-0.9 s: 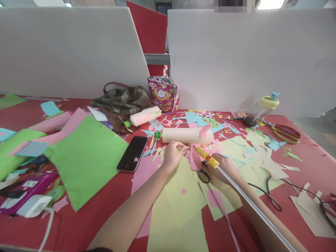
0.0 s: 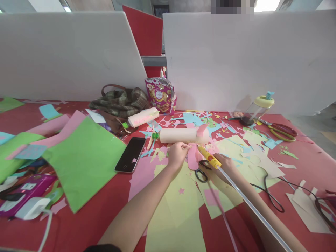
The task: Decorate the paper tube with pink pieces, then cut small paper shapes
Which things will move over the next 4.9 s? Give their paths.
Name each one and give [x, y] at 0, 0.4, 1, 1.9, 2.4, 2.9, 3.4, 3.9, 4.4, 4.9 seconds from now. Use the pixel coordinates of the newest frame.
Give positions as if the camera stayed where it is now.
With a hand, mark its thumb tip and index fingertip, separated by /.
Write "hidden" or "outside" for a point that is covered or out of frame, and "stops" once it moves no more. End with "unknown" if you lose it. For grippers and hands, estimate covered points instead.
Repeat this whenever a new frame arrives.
yellow hot glue gun: [211, 159] [210, 159] [211, 160] [213, 157] [212, 158] [212, 158] [212, 158] [216, 155] stops
left hand: [189, 148]/[189, 149] [189, 146]/[189, 148] [186, 147]/[187, 150] [184, 148]/[186, 151] [160, 157]/[161, 158] [158, 161]/[160, 161] [157, 160]/[159, 160] [156, 160]/[158, 161] [157, 160]/[158, 162] [166, 155]/[167, 156]
right hand: [211, 166]/[213, 166] [212, 165]/[210, 163] [212, 165]/[212, 165] [212, 162]/[217, 166] [211, 162]/[215, 165] [212, 161]/[217, 166] [212, 161]/[216, 166] [217, 162]/[218, 164] stops

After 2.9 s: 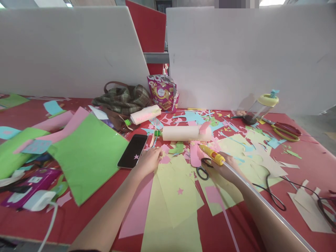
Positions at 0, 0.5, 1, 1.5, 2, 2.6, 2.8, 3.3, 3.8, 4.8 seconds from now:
left hand: [159, 158]/[162, 158] [158, 157]/[161, 157] [158, 157]/[160, 158] [158, 157]/[159, 159] [168, 152]/[168, 153] [196, 145]/[197, 147] [197, 145]/[197, 146] [199, 143]/[197, 146] [194, 147]/[197, 146] [158, 159]/[160, 161]
right hand: [213, 159]/[218, 164] [213, 159]/[217, 164] [219, 160]/[220, 162] [218, 160]/[219, 162] [219, 162]/[222, 163] [218, 162]/[219, 163] stops

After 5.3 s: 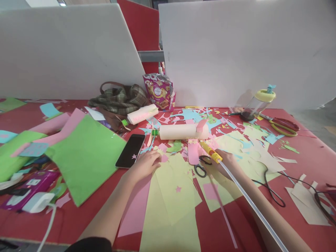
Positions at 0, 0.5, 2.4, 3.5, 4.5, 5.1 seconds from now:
left hand: [160, 164]/[160, 164] [159, 164]/[158, 165] [178, 148]/[178, 149] [192, 146]/[191, 146] [189, 146]/[189, 147] [192, 145]/[189, 143]
right hand: [213, 160]/[215, 161] [212, 160]/[216, 164] [205, 162]/[213, 169] [216, 160]/[218, 164] stops

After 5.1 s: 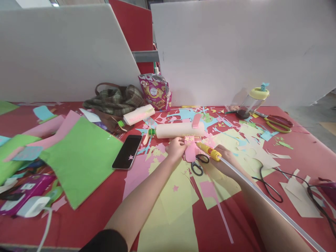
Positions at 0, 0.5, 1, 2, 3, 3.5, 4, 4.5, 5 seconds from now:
yellow hot glue gun: [211, 152] [211, 152] [211, 152] [210, 152] [210, 155] [210, 154] [209, 151] [217, 149] [215, 150]
right hand: [213, 157]/[214, 160] [214, 157]/[215, 160] [214, 157]/[215, 160] [213, 158]/[214, 160] [213, 159]/[214, 162] [214, 160]/[215, 161] [213, 156]/[216, 159] [217, 155]/[219, 156] [217, 157]/[221, 159]

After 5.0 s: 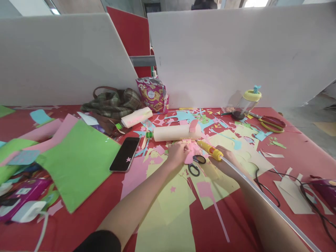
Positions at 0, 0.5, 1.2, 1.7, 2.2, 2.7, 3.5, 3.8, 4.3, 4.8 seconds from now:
yellow hot glue gun: [211, 150] [212, 151] [206, 155] [200, 155] [199, 154] [199, 155] [204, 155] [207, 156] [209, 157] [210, 157]
left hand: [188, 151]/[188, 152] [186, 149]/[187, 149] [165, 155]/[170, 154] [143, 161]/[147, 161] [145, 161]/[149, 162] [143, 161]/[147, 163] [146, 170]/[147, 174] [147, 170]/[149, 173] [147, 171]/[149, 171] [155, 157]/[155, 161]
right hand: [212, 157]/[216, 159] [212, 157]/[216, 159] [209, 160]/[210, 162] [203, 160]/[204, 161] [200, 159]/[203, 160] [202, 160]/[204, 161] [207, 160]/[209, 162] [210, 161]/[211, 162] [212, 163]/[210, 162] [213, 163]/[212, 165]

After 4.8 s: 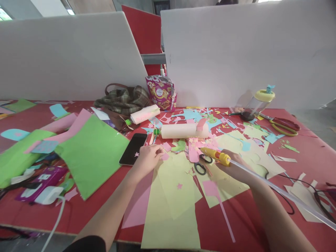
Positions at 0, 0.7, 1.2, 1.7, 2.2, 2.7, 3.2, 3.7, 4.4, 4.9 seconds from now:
yellow hot glue gun: [217, 156] [219, 156] [219, 156] [219, 156] [216, 158] [212, 157] [211, 157] [212, 159] [216, 160] [221, 158]
left hand: [163, 153]/[163, 157] [192, 151]/[191, 150] [193, 149]/[191, 147] [182, 152]/[190, 152] [180, 152]/[185, 150] [152, 155]/[156, 151] [149, 157]/[154, 156] [152, 160]/[156, 157] [159, 157]/[159, 159] [159, 158]/[158, 161]
right hand: [220, 163]/[219, 164] [221, 162]/[221, 163] [222, 162]/[221, 163] [221, 162]/[220, 162] [219, 164]/[217, 163] [216, 163]/[213, 160] [215, 163]/[213, 160] [218, 165]/[219, 166] [222, 167]/[223, 167] [224, 166]/[226, 167]

